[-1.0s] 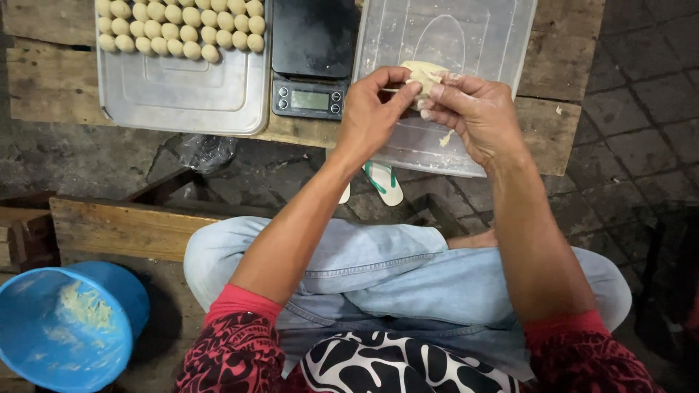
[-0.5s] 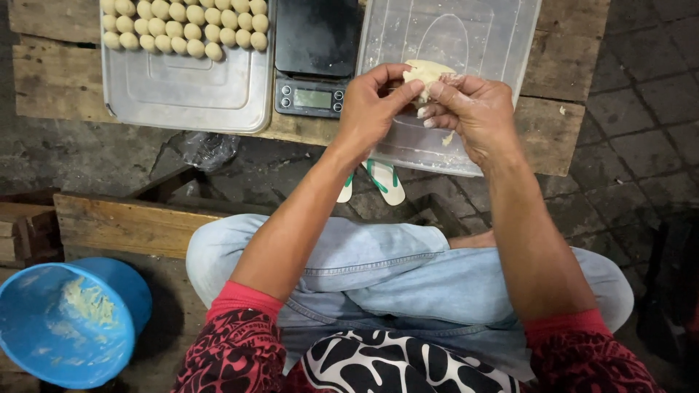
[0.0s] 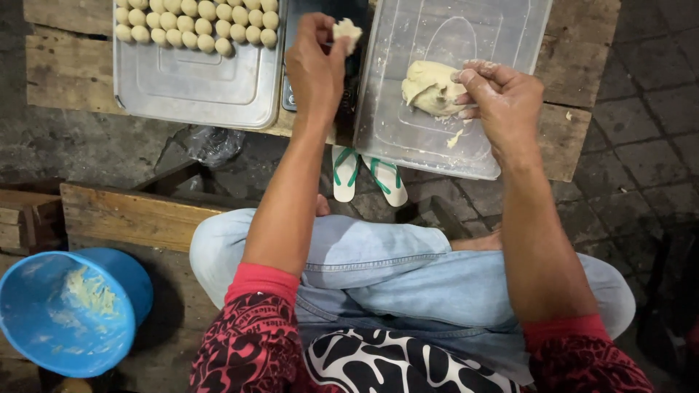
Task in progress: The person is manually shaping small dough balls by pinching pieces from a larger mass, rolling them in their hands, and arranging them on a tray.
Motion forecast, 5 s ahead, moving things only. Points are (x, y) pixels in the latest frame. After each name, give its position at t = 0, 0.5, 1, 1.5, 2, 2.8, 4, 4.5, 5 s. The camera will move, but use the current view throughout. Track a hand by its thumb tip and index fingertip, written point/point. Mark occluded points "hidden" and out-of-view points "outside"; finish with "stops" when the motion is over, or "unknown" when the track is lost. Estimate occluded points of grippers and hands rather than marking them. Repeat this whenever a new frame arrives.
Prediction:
small piece of pale dough: (346, 33) (320, 41) stops
left hand: (345, 43)/(333, 25) (380, 65)/(379, 44) (410, 95)/(411, 84) (425, 102)/(430, 80) (424, 74)/(431, 58) (370, 91)/(366, 95) (484, 216)/(484, 222) (481, 218)/(467, 238) (444, 212)/(433, 196)
right hand: (464, 78)/(467, 68) (475, 82)/(477, 69) (438, 103)/(445, 82) (440, 94)/(444, 84) (457, 78)/(452, 91) (468, 72)/(467, 61) (472, 62)/(471, 54) stops

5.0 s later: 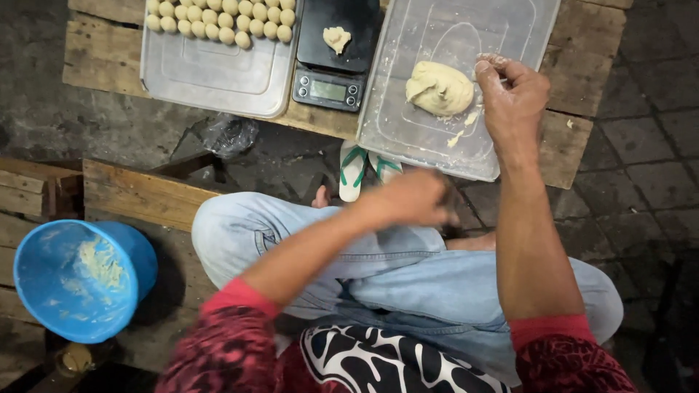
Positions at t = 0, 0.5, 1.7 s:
small piece of pale dough: (336, 39) (337, 35) (455, 64)
left hand: (450, 214)/(441, 198) (341, 43)/(330, 41) (438, 92)/(448, 61)
right hand: (484, 69)/(483, 61) (464, 82)/(465, 72) (455, 81)/(450, 88)

